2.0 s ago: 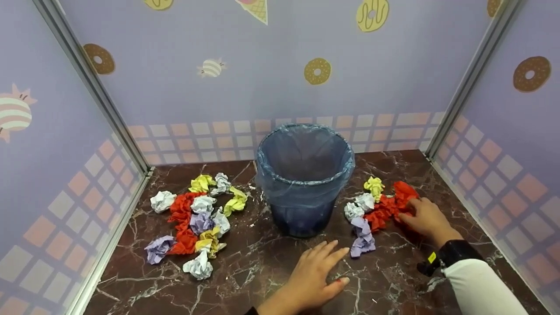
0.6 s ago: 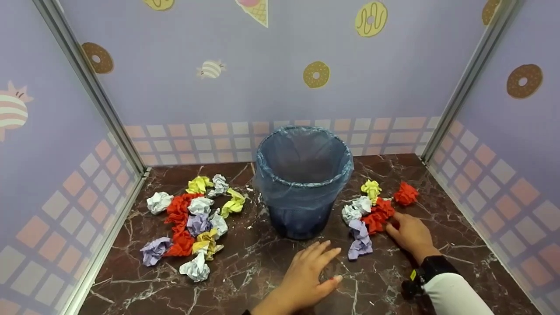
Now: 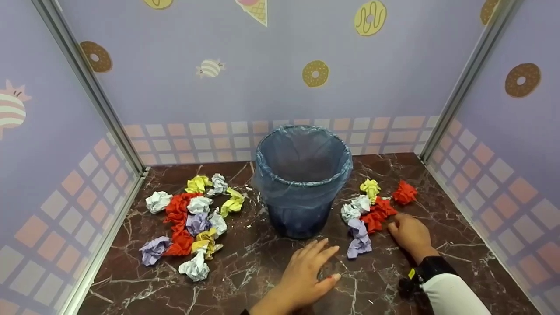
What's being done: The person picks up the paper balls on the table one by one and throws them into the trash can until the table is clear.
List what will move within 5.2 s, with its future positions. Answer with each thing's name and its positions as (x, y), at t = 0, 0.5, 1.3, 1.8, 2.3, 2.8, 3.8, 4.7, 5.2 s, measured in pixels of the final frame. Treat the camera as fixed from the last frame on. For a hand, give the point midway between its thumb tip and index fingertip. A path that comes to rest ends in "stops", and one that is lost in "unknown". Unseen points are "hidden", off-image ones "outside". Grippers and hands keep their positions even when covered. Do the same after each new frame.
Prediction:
red paper ball: hidden hidden (413, 148) (380, 125) (339, 120) (307, 130) hidden hidden hidden
left hand: (336, 257) (330, 252) (294, 243) (266, 242) (246, 247) (232, 254) (235, 256) (252, 256) (284, 266)
right hand: (391, 224) (398, 216) (402, 151) (373, 129) (333, 123) (302, 135) (288, 140) (347, 131) (382, 145)

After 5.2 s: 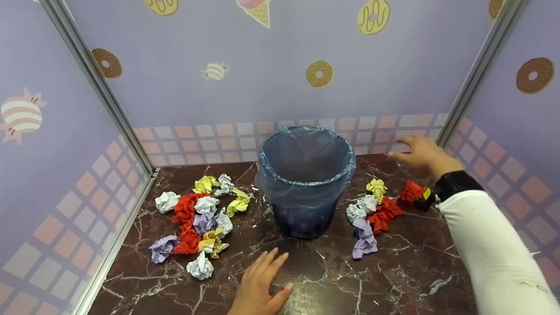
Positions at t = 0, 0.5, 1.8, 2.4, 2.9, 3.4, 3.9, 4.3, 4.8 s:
red paper ball: (412, 192) hidden (424, 212) hidden hidden hidden (437, 192) (439, 162) (422, 124)
left hand: (287, 265) (295, 270) (313, 278) (332, 284) (336, 284) (336, 283) (321, 274) (293, 256) (259, 245)
right hand: (387, 144) (393, 181) (418, 213) (421, 221) (422, 222) (425, 219) (424, 190) (424, 164) (411, 128)

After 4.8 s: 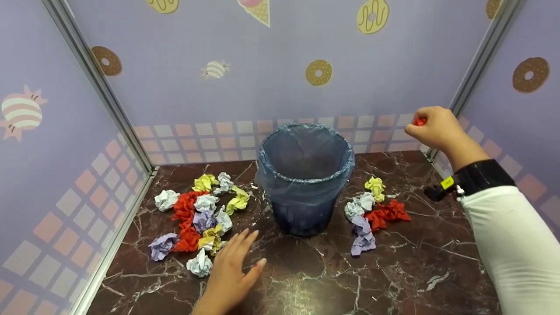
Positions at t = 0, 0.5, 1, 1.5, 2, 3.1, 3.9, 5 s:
red paper ball: (420, 122) (357, 110) (306, 130) (302, 134) (305, 177) stops
left hand: (259, 242) (235, 248) (219, 256) (217, 257) (218, 256) (288, 255) (302, 262) (299, 262)
right hand: (409, 127) (349, 116) (301, 134) (293, 138) (293, 133) (356, 184) (353, 235) (357, 239)

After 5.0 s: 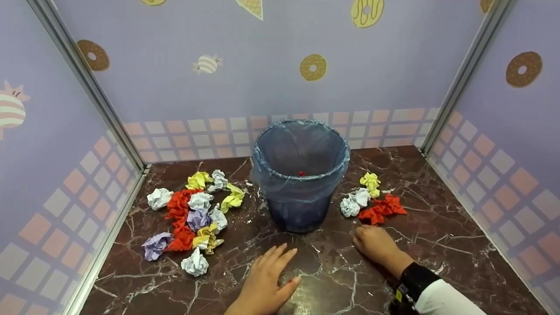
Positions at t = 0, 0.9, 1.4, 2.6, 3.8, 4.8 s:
purple paper ball: hidden hidden hidden (321, 111) (302, 174) hidden
left hand: (295, 260) (288, 258) (269, 256) (228, 259) (224, 253) (278, 246)
right hand: (353, 235) (376, 213) (390, 159) (310, 118) (292, 137) (367, 152)

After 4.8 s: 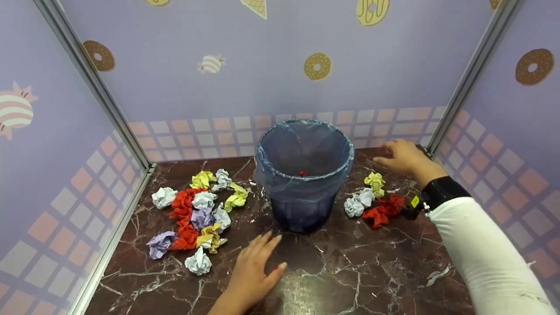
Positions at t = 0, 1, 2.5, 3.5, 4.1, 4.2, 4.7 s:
red paper ball: (395, 205) hidden hidden (426, 165) (370, 117) (358, 118) (309, 132)
left hand: (281, 246) (318, 250) (309, 246) (255, 225) (226, 228) (222, 228) (209, 234)
right hand: (372, 152) (404, 207) (415, 213) (414, 169) (360, 123) (349, 122) (302, 136)

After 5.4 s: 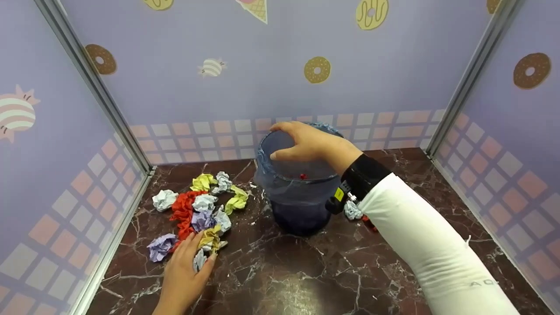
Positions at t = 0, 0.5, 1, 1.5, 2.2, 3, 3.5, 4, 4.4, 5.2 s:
red paper ball: (368, 222) (368, 222) (368, 222) (368, 222) (385, 220) (389, 223) hidden hidden hidden (403, 171)
left hand: (207, 239) (210, 240) (229, 241) (263, 249) (291, 256) (280, 254) (274, 254) (270, 255) (263, 254) (241, 249)
right hand: (269, 140) (288, 137) (343, 123) (364, 168) (380, 218) (381, 220) (387, 220) (391, 219) (391, 221) (391, 171)

